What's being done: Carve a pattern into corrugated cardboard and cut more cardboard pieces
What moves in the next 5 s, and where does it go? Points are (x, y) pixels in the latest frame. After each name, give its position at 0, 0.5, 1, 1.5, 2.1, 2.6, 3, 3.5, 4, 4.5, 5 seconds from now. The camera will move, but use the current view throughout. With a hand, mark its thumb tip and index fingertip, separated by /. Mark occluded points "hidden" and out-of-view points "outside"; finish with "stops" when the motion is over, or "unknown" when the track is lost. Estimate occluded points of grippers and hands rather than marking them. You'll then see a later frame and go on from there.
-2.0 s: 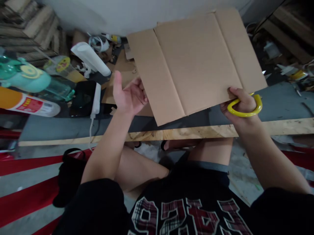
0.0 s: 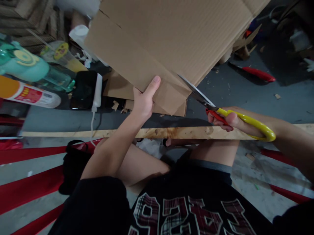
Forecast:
creased brown cardboard sheet: (166, 36) (163, 38) (164, 40) (164, 41) (167, 43) (168, 43) (171, 42) (172, 44) (176, 44) (185, 47) (184, 48)
scissors with red and yellow handles: hidden (219, 112) (218, 112) (217, 112) (219, 114) (218, 115) (217, 114) (217, 115) (220, 116) (222, 119) (218, 120)
left hand: (158, 75)/(153, 76) (156, 74)/(153, 73) (157, 76)/(151, 74) (157, 75)/(152, 75) (159, 81)/(153, 75) (160, 80)/(153, 76) (160, 79)/(154, 78) (162, 80)/(156, 79) (137, 61)/(135, 63) (148, 70)/(140, 59) (147, 72)/(142, 65)

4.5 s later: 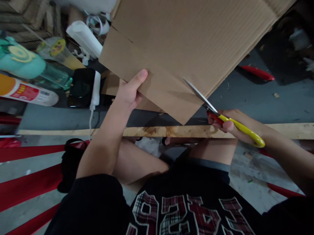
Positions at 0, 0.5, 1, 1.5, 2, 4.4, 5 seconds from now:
creased brown cardboard sheet: (184, 44) (184, 46) (182, 46) (184, 46) (183, 46) (186, 48) (158, 39)
left hand: (147, 68)/(138, 57) (146, 70)/(141, 63) (145, 71)/(137, 55) (147, 72)/(141, 61) (146, 72)/(140, 63) (147, 73)/(140, 54) (120, 57)/(113, 43)
right hand: (224, 125)/(214, 128) (217, 125)/(217, 130) (215, 124)/(219, 130) (204, 117)/(223, 127) unknown

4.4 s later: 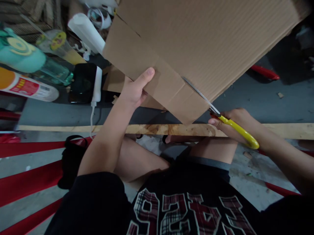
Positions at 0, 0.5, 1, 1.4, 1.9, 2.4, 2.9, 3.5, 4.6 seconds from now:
creased brown cardboard sheet: (191, 43) (163, 33) (164, 43) (192, 41) (185, 39) (202, 32) (183, 8) (181, 22) (181, 13)
scissors with red and yellow handles: hidden (231, 117) (239, 90) (260, 83) stops
left hand: (151, 69)/(144, 48) (123, 52)/(117, 37) (150, 64)/(148, 67) (174, 90)/(167, 83) (159, 107)/(157, 91) (157, 36)/(156, 48) (148, 41)/(148, 40) (143, 42)/(149, 50) (173, 71)/(165, 54)

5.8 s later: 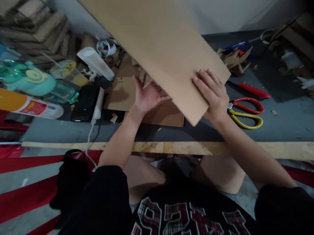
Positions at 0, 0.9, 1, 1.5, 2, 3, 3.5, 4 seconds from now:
creased brown cardboard sheet: (159, 46) (181, 50) (181, 50) (183, 52) (182, 56) (171, 50) (198, 31) (170, 92)
left hand: (139, 72)/(165, 77) (157, 77)/(160, 79) (160, 77)/(162, 81) (157, 76)/(158, 77) (157, 76)/(156, 77) (152, 74)/(152, 75) (142, 70)/(147, 70) unknown
right hand: (194, 96)/(188, 80) (213, 93)/(212, 86) (212, 98)/(213, 88) (209, 99)/(213, 89) (207, 99)/(210, 90) (233, 100)/(237, 91) (215, 80)/(221, 74) (224, 92)/(213, 88)

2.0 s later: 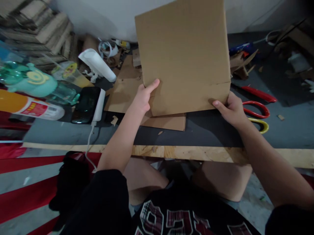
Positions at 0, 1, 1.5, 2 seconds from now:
creased brown cardboard sheet: (185, 57) (174, 50) (204, 31) (172, 93)
left hand: (159, 77)/(158, 78) (154, 76)/(153, 77) (143, 71)/(149, 71) unknown
right hand: (210, 102)/(213, 93) (237, 103)/(242, 94) (220, 83)/(226, 77) (229, 95)/(217, 91)

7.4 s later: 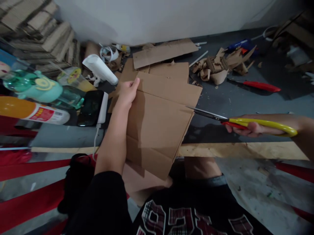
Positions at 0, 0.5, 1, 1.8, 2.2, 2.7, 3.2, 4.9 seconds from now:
creased brown cardboard sheet: hidden (158, 118) (160, 116) (166, 112) (168, 114) (171, 115) (169, 124) (167, 118)
scissors with red and yellow handles: (233, 121) (227, 121) (218, 116) (226, 115) (225, 116) (227, 118) (225, 116) (222, 114)
right hand: (242, 123)/(225, 132) (245, 131)/(219, 131) (226, 124)/(210, 127) (225, 121)/(226, 128) (222, 121)/(228, 126) (210, 125)/(231, 129) (208, 122)/(235, 130) (212, 118)/(229, 126)

